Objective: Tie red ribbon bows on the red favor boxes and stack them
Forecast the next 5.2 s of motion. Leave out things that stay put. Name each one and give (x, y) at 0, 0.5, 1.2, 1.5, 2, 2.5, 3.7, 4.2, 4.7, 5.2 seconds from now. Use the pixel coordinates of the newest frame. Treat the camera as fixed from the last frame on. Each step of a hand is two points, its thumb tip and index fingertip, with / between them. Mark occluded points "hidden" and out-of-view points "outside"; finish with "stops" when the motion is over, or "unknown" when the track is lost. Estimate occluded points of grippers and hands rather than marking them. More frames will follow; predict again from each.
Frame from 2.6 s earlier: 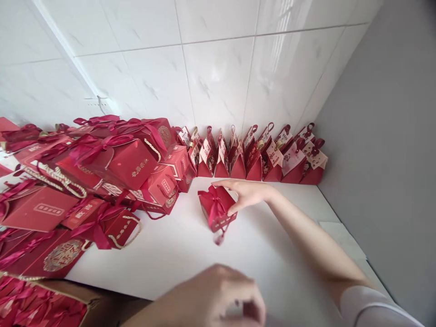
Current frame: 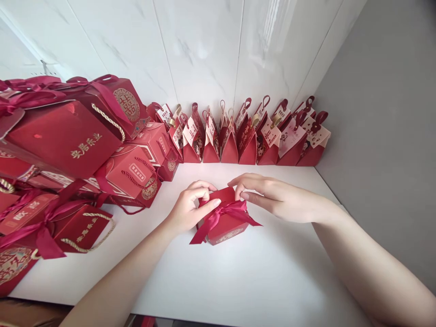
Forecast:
left hand: (217, 201)/(200, 208) (216, 201)/(202, 209) (227, 218)/(207, 218) (227, 219)/(210, 221) (225, 220)/(225, 217) (209, 202)/(197, 212) (224, 220)/(216, 223) (212, 212)/(199, 207) (213, 224)/(198, 235) (213, 229)/(204, 239)
right hand: (244, 195)/(242, 207) (244, 220)/(245, 220) (240, 208)/(240, 212) (247, 203)/(248, 210) (238, 207)/(241, 217) (235, 214)/(243, 219) (232, 207)/(233, 212) (236, 193)/(236, 204) (244, 196)/(233, 193) (237, 193)/(235, 191)

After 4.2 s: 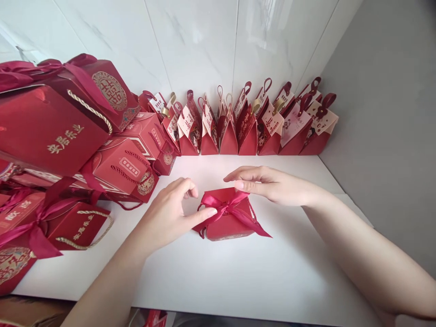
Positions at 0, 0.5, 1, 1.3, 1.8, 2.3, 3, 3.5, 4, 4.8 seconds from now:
left hand: (209, 207)/(196, 202) (211, 220)/(195, 231) (211, 224)/(202, 235) (212, 224)/(205, 235) (213, 225)/(204, 238) (211, 233)/(202, 240) (232, 209)/(230, 210) (229, 207)/(228, 210) (230, 208)/(226, 209) (229, 209)/(230, 205)
right hand: (234, 187)/(235, 197) (243, 189)/(232, 186) (235, 186)/(233, 184) (234, 187)/(228, 189) (240, 206)/(250, 208) (238, 197)/(247, 200) (238, 184)/(236, 187) (239, 188)/(230, 182) (240, 207)/(225, 195) (245, 193)/(236, 185)

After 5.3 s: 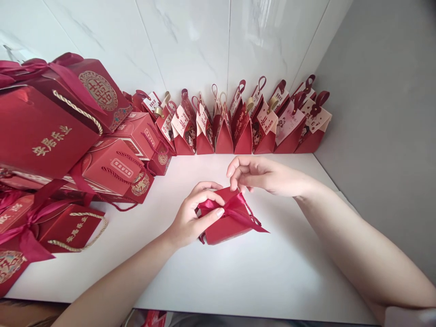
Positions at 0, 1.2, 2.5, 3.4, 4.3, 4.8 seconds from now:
left hand: (222, 210)/(223, 208) (215, 211)/(230, 215) (223, 209)/(224, 215) (211, 196)/(214, 207) (206, 198)/(209, 194) (209, 210)/(203, 209)
right hand: (241, 186)/(230, 180) (241, 215)/(252, 215) (234, 200)/(226, 204) (224, 190)/(220, 188) (236, 200)/(227, 198) (235, 201)/(227, 200)

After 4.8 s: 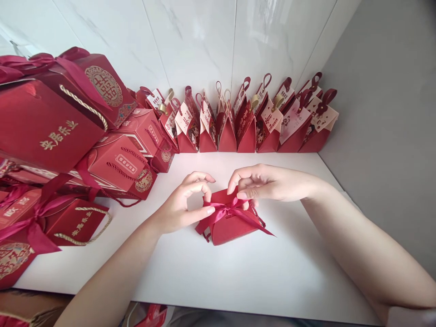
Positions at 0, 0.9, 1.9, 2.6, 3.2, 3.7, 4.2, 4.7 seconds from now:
left hand: (212, 207)/(207, 206) (214, 200)/(194, 212) (212, 202)/(198, 219) (212, 201)/(192, 216) (227, 206)/(208, 224) (211, 195)/(206, 215) (211, 191)/(208, 209) (220, 201)/(203, 211)
right hand: (239, 198)/(231, 197) (236, 197)/(229, 201) (242, 203)/(245, 206) (245, 203)/(248, 203) (233, 179)/(232, 185) (239, 193)/(248, 195) (225, 214)/(229, 219) (263, 229)/(263, 248)

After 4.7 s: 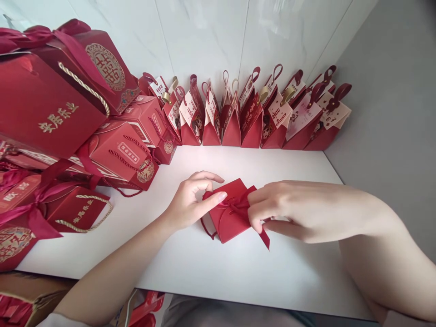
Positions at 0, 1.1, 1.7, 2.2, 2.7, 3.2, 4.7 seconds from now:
small red favor box with ribbon bow: (230, 210) (220, 205) (219, 199) (216, 198) (215, 199) (217, 200) (224, 200)
left hand: (223, 195)/(205, 204) (212, 177)/(209, 190) (204, 168)/(209, 183) (200, 166)/(206, 177) (211, 190)/(209, 191) (212, 194)/(209, 196) (202, 174)/(200, 178)
right hand: (267, 224)/(267, 242) (225, 239)/(215, 245) (231, 223)/(216, 227) (236, 230)/(232, 238) (240, 190)/(246, 184) (238, 209)/(252, 226) (264, 236)/(277, 241)

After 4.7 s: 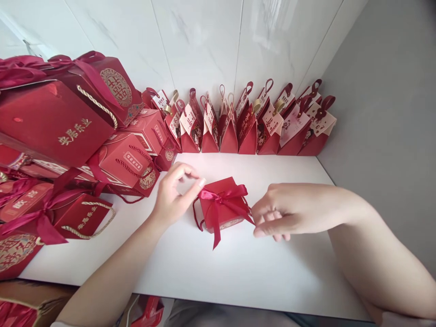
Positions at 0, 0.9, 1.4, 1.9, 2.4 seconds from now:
small red favor box with ribbon bow: (222, 203) (231, 190) (224, 180) (225, 185) (219, 188)
left hand: (201, 180)/(200, 183) (233, 231)/(240, 238) (215, 184)/(215, 202) (207, 178)/(204, 200) (198, 168)/(193, 183)
right hand: (258, 236)/(271, 241) (236, 184)/(236, 192) (236, 178)/(237, 189) (237, 177)/(240, 189) (235, 186)/(236, 198)

